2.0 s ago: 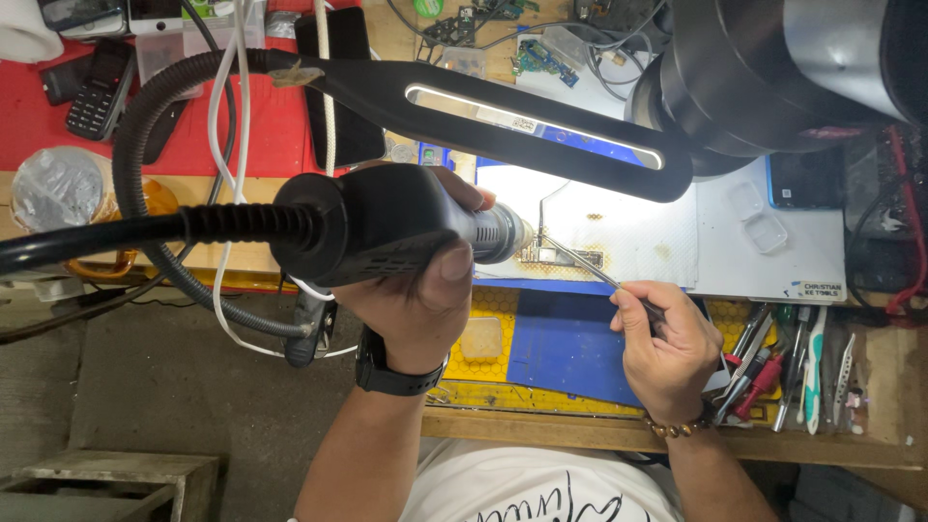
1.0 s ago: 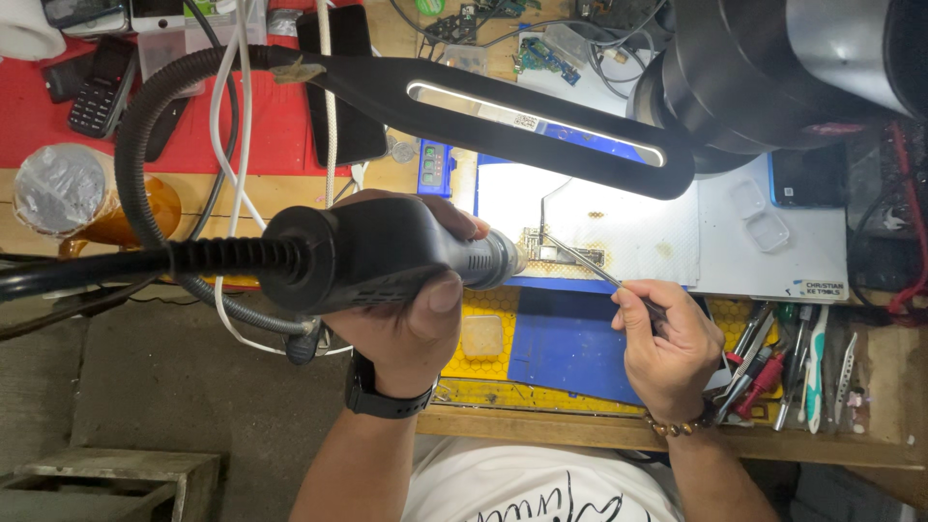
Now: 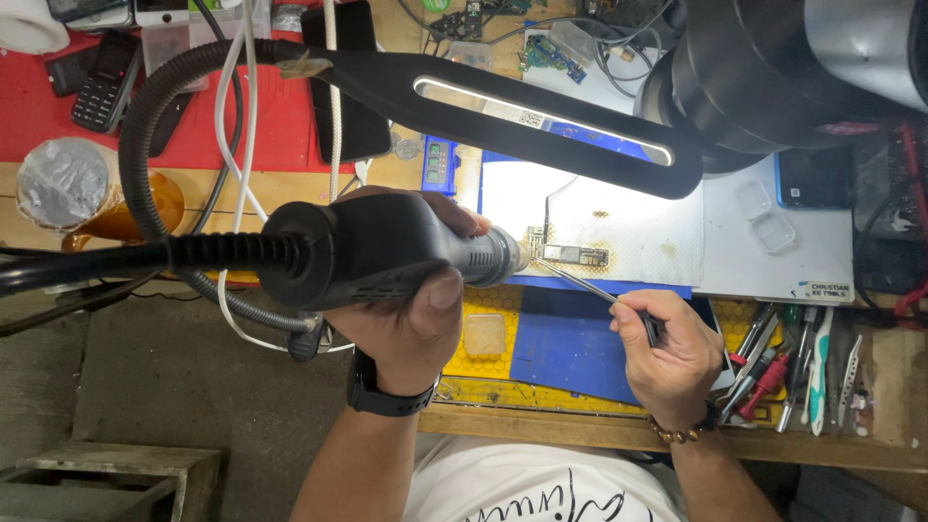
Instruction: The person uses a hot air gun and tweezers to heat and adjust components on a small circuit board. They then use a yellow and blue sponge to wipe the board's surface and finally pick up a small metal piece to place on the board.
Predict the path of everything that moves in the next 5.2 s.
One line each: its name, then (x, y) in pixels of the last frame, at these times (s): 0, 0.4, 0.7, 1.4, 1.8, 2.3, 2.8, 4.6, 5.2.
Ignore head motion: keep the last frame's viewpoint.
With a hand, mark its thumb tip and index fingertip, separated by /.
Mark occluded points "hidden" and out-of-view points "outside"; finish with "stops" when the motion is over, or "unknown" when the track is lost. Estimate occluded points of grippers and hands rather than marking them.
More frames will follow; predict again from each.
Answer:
black hot air gun: (383, 251) (383, 251) (383, 251) (382, 250) (381, 250) (380, 251) (382, 250) (395, 242) (418, 244)
metal tweezers: (597, 293) (597, 293) (597, 293) (597, 292) (598, 293) (597, 292) (601, 292) (607, 293) (622, 299)
left hand: (457, 280)/(398, 208) (455, 280)/(397, 208) (454, 279)/(397, 205) (454, 279)/(396, 208) (453, 280)/(395, 207) (455, 281)/(394, 206) (455, 280)/(396, 202) (478, 277)/(411, 188) (496, 278)/(438, 198)
right hand: (621, 301)/(628, 297) (620, 301)/(627, 297) (620, 302)/(627, 298) (620, 301)/(627, 298) (621, 302)/(627, 299) (620, 301)/(627, 298) (623, 300)/(628, 298) (630, 303)/(634, 301) (647, 309)/(654, 306)

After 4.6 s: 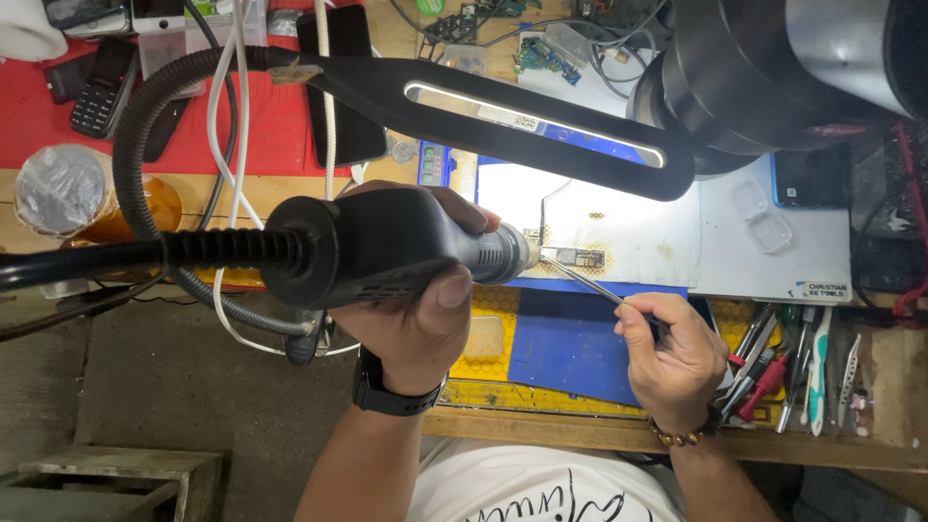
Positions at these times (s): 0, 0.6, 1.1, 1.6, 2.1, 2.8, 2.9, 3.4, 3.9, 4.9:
black hot air gun: (387, 245) (411, 246) (413, 249) (415, 250) (442, 246) (522, 238) (524, 241) (462, 230) (458, 235) (465, 233)
metal tweezers: (605, 293) (620, 299) (622, 302) (623, 302) (637, 307) (670, 313) (671, 313) (662, 311) (649, 305) (648, 305)
left hand: (470, 280)/(403, 191) (488, 280)/(431, 200) (492, 285)/(438, 204) (494, 291)/(436, 209) (520, 283)/(471, 205) (597, 285)/(547, 195) (599, 286)/(545, 194) (541, 269)/(478, 186) (537, 275)/(480, 195) (542, 275)/(484, 187)
right hand: (628, 303)/(632, 301) (645, 309)/(652, 306) (648, 311)/(653, 310) (646, 312)/(653, 311) (661, 314)/(664, 314) (692, 326)/(698, 322) (693, 326)/(699, 323) (678, 321)/(685, 317) (665, 315)/(672, 311) (665, 315)/(671, 311)

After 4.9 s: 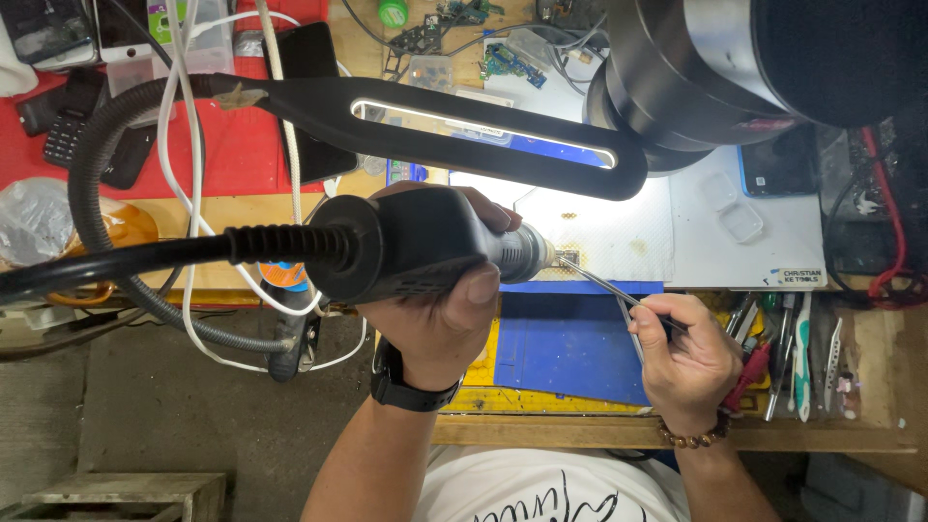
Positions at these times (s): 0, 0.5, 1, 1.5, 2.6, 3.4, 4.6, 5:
black hot air gun: (420, 242) (416, 240) (414, 242) (416, 243) (462, 226) stops
metal tweezers: (625, 296) (625, 294) (625, 294) (626, 292) (655, 286) stops
left hand: (496, 277)/(438, 195) (491, 271)/(432, 194) (489, 275)/(431, 199) (492, 278)/(431, 196) (533, 268)/(490, 192) (533, 271)/(494, 191) (532, 272)/(483, 191) (532, 275)/(483, 188)
right hand: (643, 304)/(648, 300) (643, 303)/(648, 297) (639, 302)/(646, 297) (646, 303)/(652, 298) (680, 297)/(685, 288) stops

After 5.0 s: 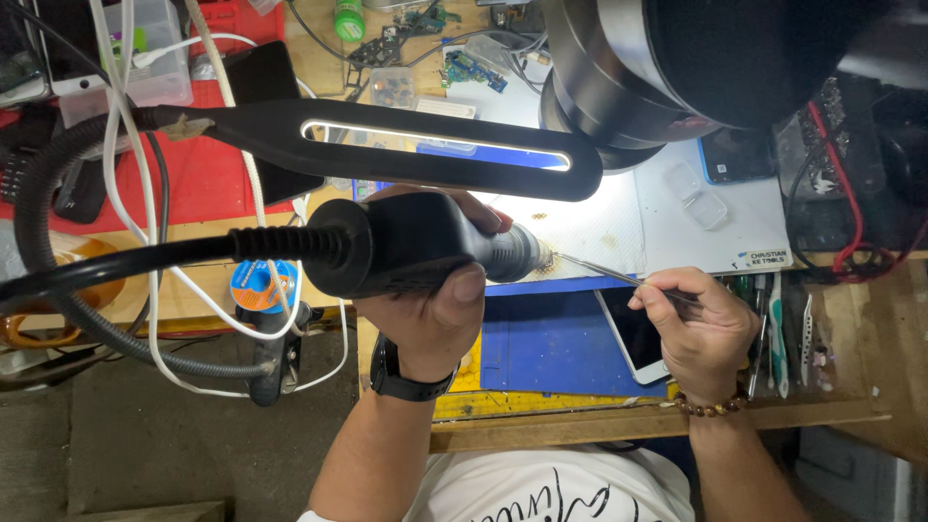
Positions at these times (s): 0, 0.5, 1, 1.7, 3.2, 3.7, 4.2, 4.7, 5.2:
black hot air gun: (415, 244) (411, 245) (407, 248) (407, 248) (361, 247) (307, 250) (301, 252) (304, 249) (296, 248)
metal tweezers: (626, 278) (624, 279) (624, 279) (623, 278) (611, 273) (578, 266) (572, 271) stops
left hand: (483, 282)/(433, 199) (482, 276)/(429, 203) (479, 279)/(422, 200) (477, 281)/(425, 204) (429, 274)/(380, 204) (379, 274)/(340, 208) (372, 277)/(333, 212) stops
right hand: (646, 286)/(649, 279) (644, 283)/(646, 278) (643, 284)/(646, 279) (643, 284)/(646, 278) (629, 276)/(632, 270) (601, 270)/(604, 264) (590, 271)/(594, 265) stops

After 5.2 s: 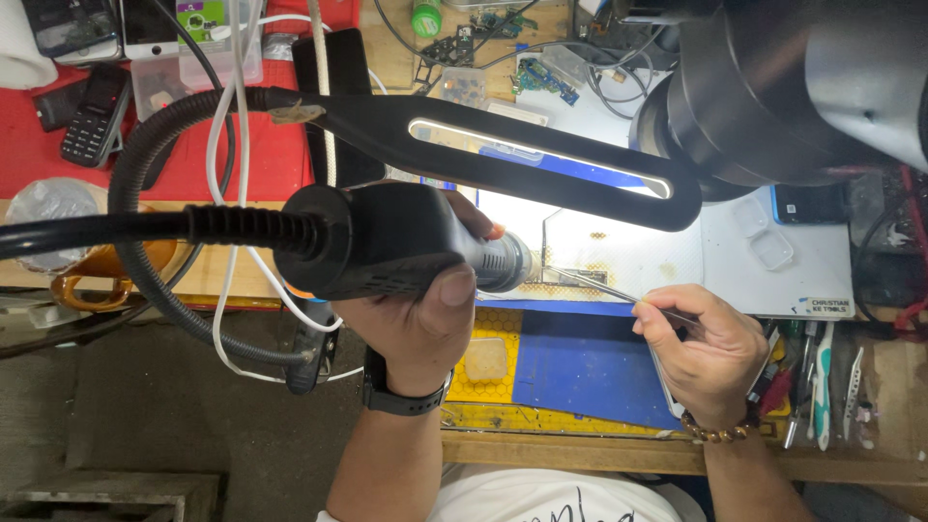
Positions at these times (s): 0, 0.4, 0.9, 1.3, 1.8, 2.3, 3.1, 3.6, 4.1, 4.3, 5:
black hot air gun: (397, 239) (389, 241) (386, 242) (387, 242) (381, 241) (377, 241) (383, 240) (381, 239) (381, 236) stops
left hand: (473, 276)/(428, 204) (465, 271)/(409, 200) (460, 272)/(398, 194) (459, 273)/(399, 199) (451, 269)/(395, 192) (450, 270)/(395, 200) (457, 267)/(405, 201) (454, 270)/(415, 207) (451, 276)/(433, 226) stops

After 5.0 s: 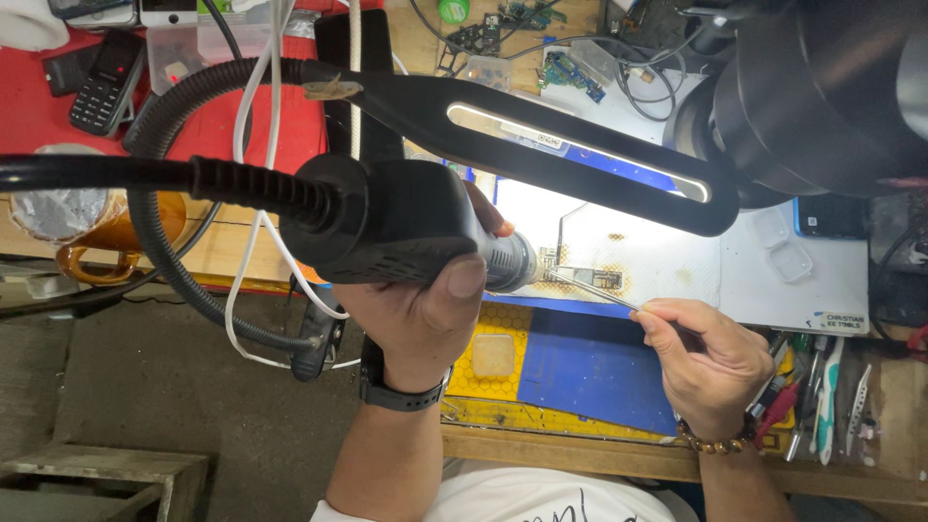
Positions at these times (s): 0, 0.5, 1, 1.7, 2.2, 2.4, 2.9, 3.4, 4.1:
black hot air gun: (407, 223) (405, 224) (401, 224) (402, 225) (401, 225) (402, 226) (403, 229) (431, 233) (435, 240)
left hand: (485, 272)/(459, 219) (479, 273)/(458, 215) (477, 275)/(454, 214) (478, 275)/(459, 219) (477, 276)/(457, 219) (476, 278)/(458, 217) (479, 280)/(466, 232) (505, 289)/(475, 226) (509, 299)/(479, 224)
right hand: (644, 310)/(655, 302) (643, 310)/(655, 302) (645, 315)/(652, 307) (642, 315)/(651, 307) (643, 316)/(653, 307) (645, 315)/(652, 306) (645, 315)/(653, 307) (662, 319)/(667, 313) (659, 319)/(666, 315)

